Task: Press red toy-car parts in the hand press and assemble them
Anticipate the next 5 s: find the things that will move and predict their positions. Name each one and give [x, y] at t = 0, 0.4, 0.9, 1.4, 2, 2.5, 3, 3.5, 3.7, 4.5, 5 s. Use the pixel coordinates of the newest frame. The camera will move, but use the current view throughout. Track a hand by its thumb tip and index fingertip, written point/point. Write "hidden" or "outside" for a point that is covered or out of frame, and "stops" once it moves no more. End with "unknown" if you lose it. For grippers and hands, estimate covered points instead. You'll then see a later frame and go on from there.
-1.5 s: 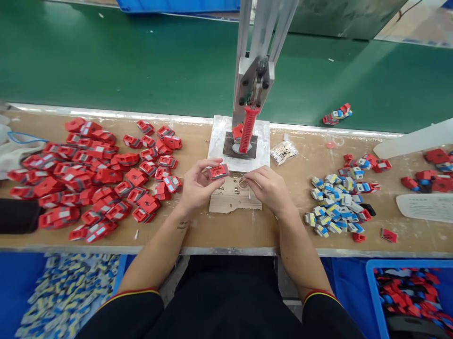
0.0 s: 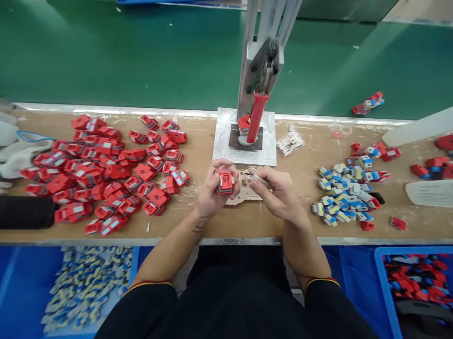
red toy car body: [225, 181] [223, 185] [226, 187] [224, 182] [224, 186] [215, 200] [218, 206] [221, 208] [218, 203] [185, 177] [199, 156]
small white-handled knife: [256, 179] [235, 187] [234, 187] [232, 187] [230, 193] [220, 207] [220, 212] [221, 216] [221, 211] [280, 159] [280, 159]
left hand: [219, 172]/[230, 167] [213, 166]/[227, 177] [219, 172]/[229, 179] [212, 186]/[220, 172] [216, 186]/[218, 183] [193, 198]/[209, 197] [204, 196]/[212, 204] [209, 196]/[219, 205] [207, 193]/[213, 202] [191, 174]/[188, 182] [186, 142]/[195, 147]
right hand: [251, 181]/[249, 186] [234, 188]/[237, 199] [236, 188]/[238, 199] [235, 189]/[229, 194] [233, 193]/[228, 197] [223, 205]/[218, 210] [220, 212]/[221, 206] [223, 213]/[227, 217] [223, 209]/[223, 210] [284, 164]/[277, 173] [276, 165]/[272, 157]

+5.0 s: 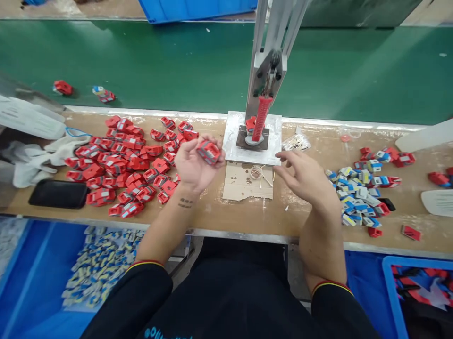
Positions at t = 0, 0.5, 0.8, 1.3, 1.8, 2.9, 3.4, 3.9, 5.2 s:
red toy car body: [209, 152] [221, 154] [228, 157] [241, 169] [242, 170] [239, 169] [239, 169] [237, 167] [231, 158]
small white-handled knife: [283, 160] [301, 171] stops
cotton swab: [265, 178] [255, 169] [252, 171] [252, 166] [251, 167] [254, 169] [252, 172] [263, 170] [265, 178]
left hand: [199, 139]/[206, 144] [229, 155]/[222, 149] [236, 163]/[228, 154] [249, 176]/[245, 166] [249, 176]/[245, 166] [247, 173]/[244, 166] [246, 173]/[243, 167] [244, 171]/[240, 164] [238, 163]/[230, 150]
right hand: [279, 165]/[276, 158] [257, 168]/[255, 171] [256, 172]/[255, 176] [259, 167]/[263, 168] [256, 169]/[258, 169] [261, 168]/[265, 172] [255, 169]/[260, 174] [264, 169]/[265, 173] [314, 185]/[311, 180]

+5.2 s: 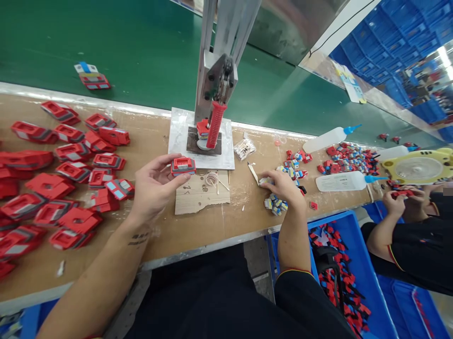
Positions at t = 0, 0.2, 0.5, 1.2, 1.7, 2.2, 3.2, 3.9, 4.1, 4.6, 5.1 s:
red toy car body: [183, 166] [182, 164] [189, 167] [193, 166] [190, 168] [186, 187] [203, 190] [157, 147] [165, 139] [173, 140] [159, 143]
grey, blue and yellow toy part: [265, 181] [268, 179] [237, 176] [210, 173] [196, 177] [196, 200] [204, 208] [141, 150] [148, 133] [159, 131] [145, 136]
red-handled press lever: [215, 124] [215, 124] [215, 124] [215, 124] [215, 124] [215, 124] [215, 124] [215, 124] [215, 124] outside outside
left hand: [193, 172]/[180, 156] [192, 173]/[180, 155] [196, 178]/[185, 162] [202, 190]/[198, 162] [200, 182]/[202, 169] [203, 212]/[191, 175] [203, 219]/[200, 180] [134, 145]/[161, 149] [130, 115]/[159, 138] [147, 115]/[171, 136] [141, 127]/[154, 140]
right hand: [262, 182]/[259, 178] [263, 181]/[262, 178] [234, 189]/[238, 173] [204, 180]/[207, 174] [197, 183]/[184, 176] [200, 206]/[201, 170] [210, 223]/[202, 185] [220, 168]/[214, 146] [204, 156]/[196, 143] unknown

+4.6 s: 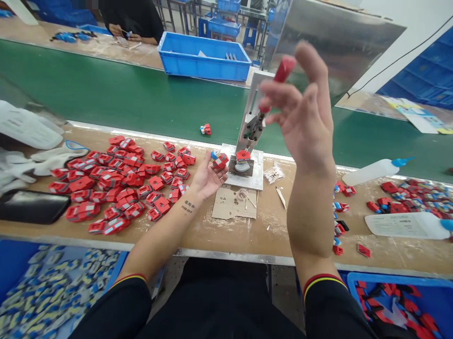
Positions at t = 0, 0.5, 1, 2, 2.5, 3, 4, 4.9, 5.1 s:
red toy car body: [221, 162] [214, 163] [226, 157] [234, 150] [237, 150] [243, 152] stops
red toy car body: [188, 159] [188, 159] [188, 159] [188, 159] [188, 159] [188, 159] [188, 159] [191, 157] [192, 150]
grey, blue and yellow toy part: [214, 156] [207, 158] [221, 163] [233, 159] [238, 162] [243, 164] [244, 166] hidden hidden
assembled red and blue toy car: [243, 156] [244, 156] [281, 168] [272, 134] [298, 147] stops
red-handled press lever: [277, 82] [277, 68] [277, 68] [277, 68] [277, 68] [278, 62] [250, 157] [248, 152] [248, 152]
left hand: [210, 148]/[220, 159] [206, 153]/[211, 161] [224, 159]/[220, 156] [234, 158]/[233, 148] [238, 160]/[237, 148] [242, 162]/[243, 151] [243, 162]/[244, 152] [194, 161]/[195, 157] [198, 151]/[195, 144]
right hand: [305, 87]/[284, 52] [247, 164]/[248, 154] [281, 171]/[268, 167] [275, 143]/[270, 136] [293, 136]/[293, 126] [265, 86]/[266, 56] [244, 162]/[255, 162] [246, 209]/[246, 202] [243, 198]/[241, 200]

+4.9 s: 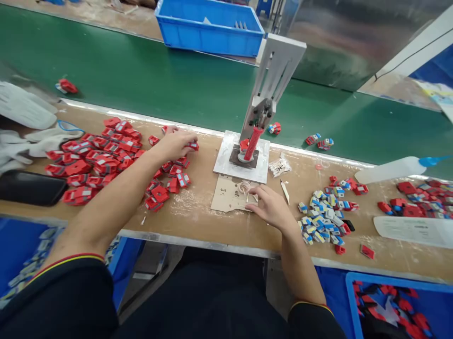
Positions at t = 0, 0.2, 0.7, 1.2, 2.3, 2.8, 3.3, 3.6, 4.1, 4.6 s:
red toy car body: [191, 145] [191, 138] [217, 165] [233, 184] [231, 183] [233, 184] [231, 182] [228, 178] [227, 176] [230, 182]
grey, blue and yellow toy part: hidden hidden hidden hidden hidden hidden hidden hidden [304, 199] [253, 182]
cotton swab: [251, 195] [248, 193] [246, 191] [252, 187] [247, 187] [242, 191] [250, 190] [252, 194] stops
left hand: [195, 150]/[195, 145] [197, 139]/[195, 131] [215, 166]/[214, 154] [240, 191]/[236, 180] [235, 187]/[234, 179] [237, 189]/[237, 183] [234, 186]/[236, 179] [233, 184]/[231, 173] [233, 184]/[229, 168] [234, 189]/[233, 175]
right hand: [247, 203]/[248, 197] [244, 192]/[242, 194] [243, 188]/[239, 191] [261, 182]/[264, 185] [252, 185]/[251, 190] [247, 187]/[249, 191] [252, 186]/[252, 190] [287, 186]/[286, 181] [293, 201]/[293, 192] [251, 191]/[251, 176]

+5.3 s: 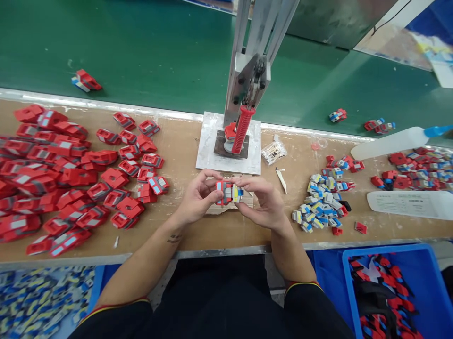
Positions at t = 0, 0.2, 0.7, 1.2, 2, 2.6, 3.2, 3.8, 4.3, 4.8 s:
red toy car body: [231, 131] [231, 131] [231, 131] [231, 131] [231, 131] [231, 131] [293, 110] [292, 119] stops
red toy car body: [224, 192] [224, 188] [228, 195] [228, 194] [209, 161] [214, 150] [203, 111] [232, 131] stops
grey, blue and yellow toy part: hidden hidden hidden hidden hidden [233, 145] [296, 119] [298, 113] stops
grey, blue and yellow toy part: [237, 193] [235, 191] [233, 211] [232, 213] hidden hidden [205, 130] [234, 145] hidden hidden
red-handled press lever: [241, 130] [241, 130] [241, 130] [241, 130] [241, 130] outside outside outside [249, 126] [239, 131]
left hand: [224, 194]/[223, 181] [225, 190]/[222, 183] [233, 218]/[230, 186] [233, 227]/[223, 184] [213, 178]/[213, 163] [216, 166]/[217, 155] [210, 136]/[203, 114] [233, 141]/[232, 126] [234, 139]/[235, 126] [190, 130]/[189, 114]
right hand: [235, 204]/[241, 193] [235, 200]/[232, 197] [235, 220]/[237, 177] [240, 219]/[230, 183] [237, 176]/[230, 159] [342, 11]/outside [280, 115]/[280, 105] outside [224, 161]/[218, 160] [289, 182]/[283, 172]

